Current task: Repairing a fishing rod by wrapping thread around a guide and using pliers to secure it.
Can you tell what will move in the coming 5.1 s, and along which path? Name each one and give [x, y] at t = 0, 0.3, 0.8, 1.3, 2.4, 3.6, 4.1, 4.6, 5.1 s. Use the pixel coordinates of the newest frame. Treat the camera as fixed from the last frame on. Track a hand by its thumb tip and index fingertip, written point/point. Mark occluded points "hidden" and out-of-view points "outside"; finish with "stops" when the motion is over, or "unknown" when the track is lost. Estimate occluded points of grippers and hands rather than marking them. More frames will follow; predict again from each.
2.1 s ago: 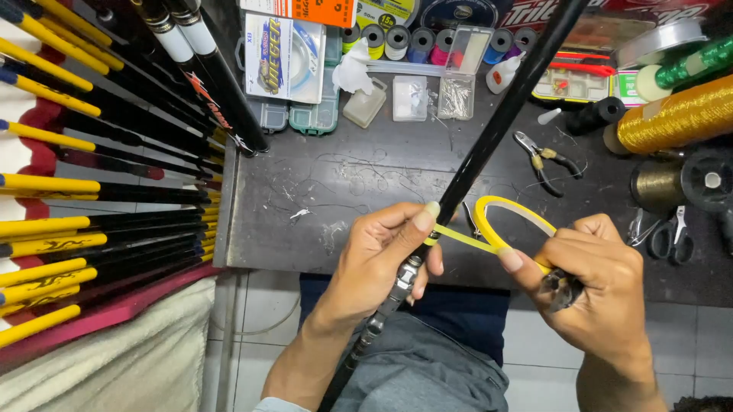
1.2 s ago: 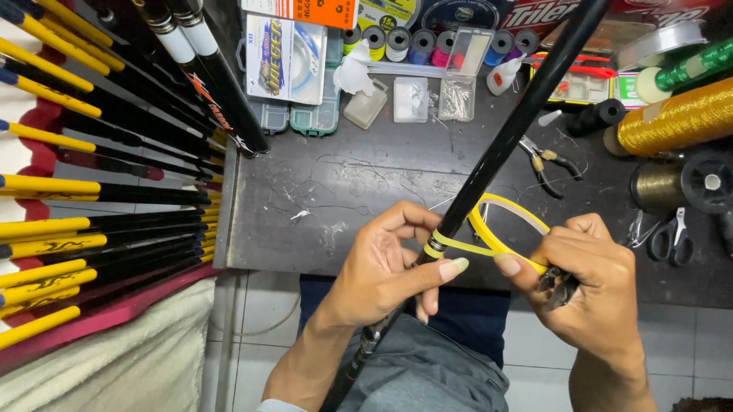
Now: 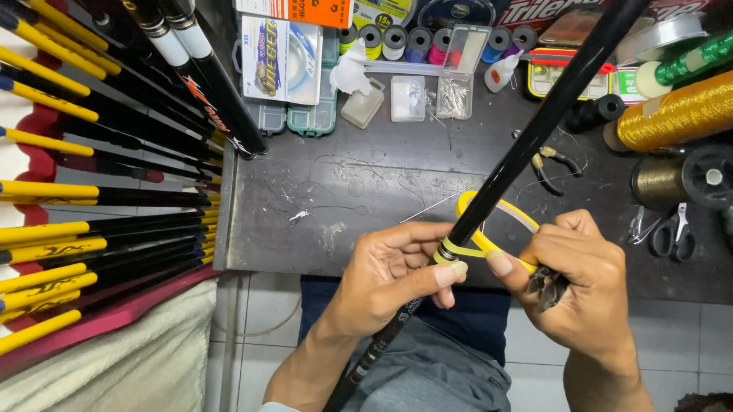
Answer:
black telescopic fishing rod: [481, 206] [481, 205] [484, 205] [488, 208] [499, 217] [503, 215] [487, 213] [465, 212] [465, 216]
yellow tape roll: [500, 229] [500, 231] [504, 232] [501, 233] [489, 237] [479, 237] [470, 245] [457, 253] [453, 258]
black thread snips: [547, 287] [547, 292] [549, 293] [547, 293] [535, 303] [529, 285] [527, 289] [514, 298] [518, 274]
left hand: [453, 276]/[460, 230] [462, 280]/[458, 229] [464, 278]/[459, 232] [466, 287]/[467, 235] [454, 259]/[470, 255] [460, 261]/[469, 261] [464, 285]/[464, 242] [461, 271]/[456, 266] [460, 276]/[456, 267]
right hand: [495, 253]/[531, 288] [493, 256]/[532, 292] [495, 256]/[540, 293] [493, 259]/[535, 296] [487, 264]/[522, 300] [478, 269]/[528, 290] [486, 281]/[496, 291] [490, 289]/[473, 274] [515, 297]/[514, 254]

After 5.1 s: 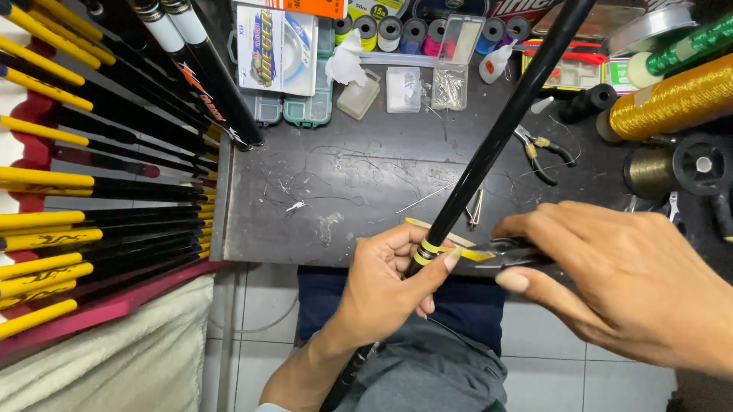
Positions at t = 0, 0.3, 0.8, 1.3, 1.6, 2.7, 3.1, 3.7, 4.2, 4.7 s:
black telescopic fishing rod: [460, 198] [461, 202] [470, 197] [454, 186] [450, 178] [473, 191] [478, 194] [496, 195] [499, 188] [496, 186]
yellow tape roll: [449, 239] [466, 256] [466, 255] [466, 255] [465, 228] [497, 183] [499, 178] [596, 111] [566, 105] [511, 143]
black thread snips: [513, 253] [485, 239] [458, 242] [506, 242] [513, 252] [521, 254] [527, 254] [639, 176] [610, 168] [551, 211]
left hand: [456, 256]/[452, 249] [452, 260]/[449, 256] [452, 264]/[447, 261] [456, 253]/[450, 253] [435, 232]/[440, 190] [408, 208]/[457, 196] [417, 210]/[459, 197] [402, 261]/[437, 254] [392, 280]/[417, 270] [514, 192]/[492, 161]
right hand: [510, 275]/[509, 235] [474, 255]/[541, 249] [456, 264]/[506, 249] [483, 288]/[469, 235] [471, 257]/[474, 270] [457, 238]/[493, 237] [451, 244]/[493, 233] [593, 138]/[599, 151] [563, 130]/[574, 151] [506, 183]/[519, 190]

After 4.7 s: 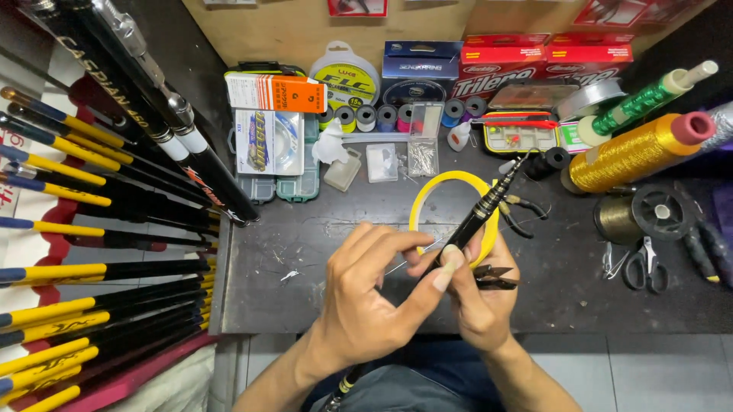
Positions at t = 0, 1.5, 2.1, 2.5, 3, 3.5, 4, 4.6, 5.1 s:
black telescopic fishing rod: [441, 261] [381, 333] [364, 405] outside outside [332, 376] outside [411, 252] [417, 162]
yellow tape roll: [454, 221] [462, 235] [483, 292] [472, 326] [477, 301] [476, 255] [466, 214] [510, 135] [530, 86]
black thread snips: [494, 278] [509, 306] [543, 384] outside [550, 411] [543, 358] [545, 334] [599, 267] [659, 145]
left hand: [447, 270]/[431, 243] [399, 334]/[398, 332] [350, 411]/[364, 394] outside outside/[318, 398] [307, 396]/[313, 386] outside/[294, 366] [426, 263]/[434, 253] [462, 121]/[459, 94]
right hand: [452, 256]/[468, 260] [442, 281]/[478, 283] [456, 341]/[503, 352] [441, 378]/[497, 399] [442, 349]/[502, 369] [440, 311]/[500, 326] [424, 287]/[493, 292] [488, 228]/[535, 222] [592, 92]/[551, 89]

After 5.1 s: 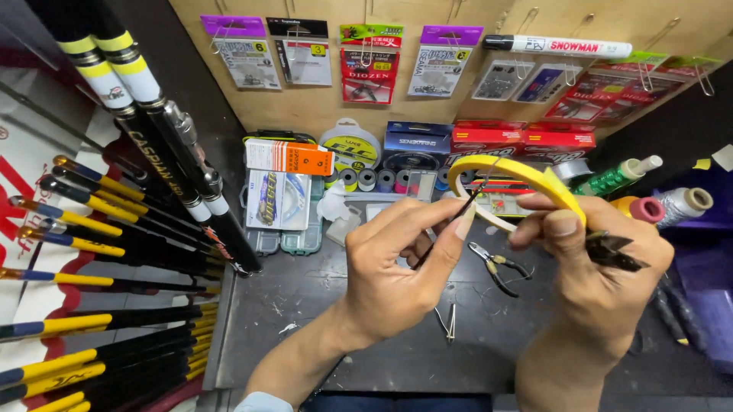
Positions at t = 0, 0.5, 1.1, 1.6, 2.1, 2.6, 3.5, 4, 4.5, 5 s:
black telescopic fishing rod: [428, 253] [431, 224] [427, 203] [427, 204] [429, 206] [431, 208] [472, 188] [470, 196] [479, 197] [457, 211]
yellow tape roll: [515, 195] [510, 196] [486, 173] [486, 171] [488, 171] [488, 170] [497, 168] [497, 169] [495, 169] [475, 186]
black thread snips: [613, 252] [580, 262] [534, 236] [532, 233] [533, 230] [536, 225] [545, 217] [547, 218] [545, 220] [527, 222]
left hand: [464, 223]/[462, 205] [461, 201]/[459, 178] [451, 183]/[447, 155] [455, 184]/[451, 160] [455, 185]/[455, 160] [457, 190]/[460, 163] [456, 203]/[470, 186] [467, 209]/[464, 204] [468, 208]/[477, 210] [474, 211]/[465, 200]
right hand: [561, 210]/[531, 195] [536, 215]/[528, 198] [494, 190]/[493, 175] [495, 186]/[491, 171] [496, 184]/[492, 172] [499, 184]/[491, 173] [498, 178]/[514, 207] [497, 179]/[512, 207] [495, 181]/[516, 211] [493, 198]/[504, 219]

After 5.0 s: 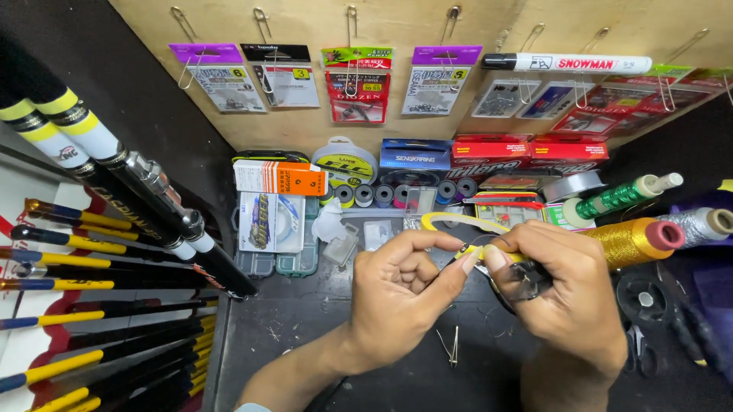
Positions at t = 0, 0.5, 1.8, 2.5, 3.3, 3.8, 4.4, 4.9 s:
black telescopic fishing rod: [450, 263] [441, 275] [435, 283] [461, 280] [383, 382] outside outside outside
yellow tape roll: [470, 235] [481, 272] [486, 281] [493, 220] [510, 223] [538, 245] [490, 304] [451, 352]
black thread snips: [527, 280] [568, 289] [547, 243] [598, 276] [610, 286] [611, 307] [568, 369] outside
left hand: [469, 264]/[459, 250] [471, 270]/[466, 260] [468, 277]/[463, 263] [462, 306]/[431, 203] [447, 347]/[427, 254] outside outside outside
right hand: [489, 253]/[502, 271] [519, 288]/[525, 269] [525, 298]/[506, 219] [495, 271]/[530, 272] [492, 280]/[545, 275] [507, 272]/[581, 286] [587, 258]/[576, 246] [429, 407]/outside

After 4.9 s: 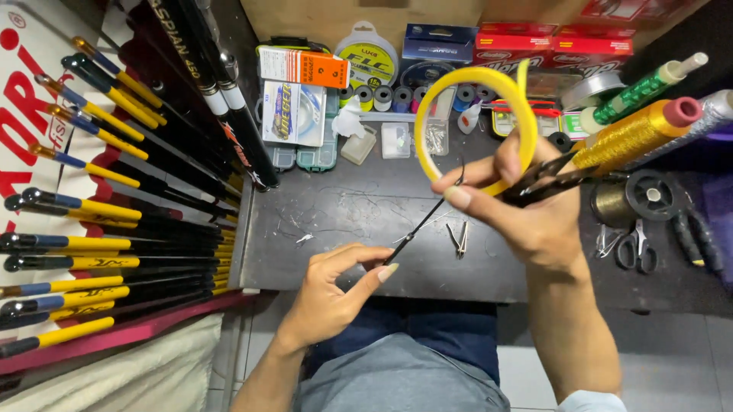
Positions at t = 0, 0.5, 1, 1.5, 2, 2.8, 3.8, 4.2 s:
black telescopic fishing rod: [401, 246] [427, 205] [449, 138] [445, 93] [430, 80] stops
yellow tape roll: [476, 132] [472, 127] [528, 43] [562, 21] [525, 68] [518, 50] stops
black thread snips: [547, 181] [533, 184] [591, 93] [646, 76] [595, 122] [582, 107] stops
left hand: [390, 270]/[393, 257] [419, 225]/[421, 209] [445, 154]/[449, 142] [474, 78]/[467, 51] [461, 59]/[455, 15] [466, 48]/[467, 12] stops
right hand: [452, 192]/[505, 186] [458, 182]/[505, 177] [540, 64]/[520, 102] [596, 40]/[571, 46] [536, 79]/[542, 61] [528, 65]/[533, 51] stops

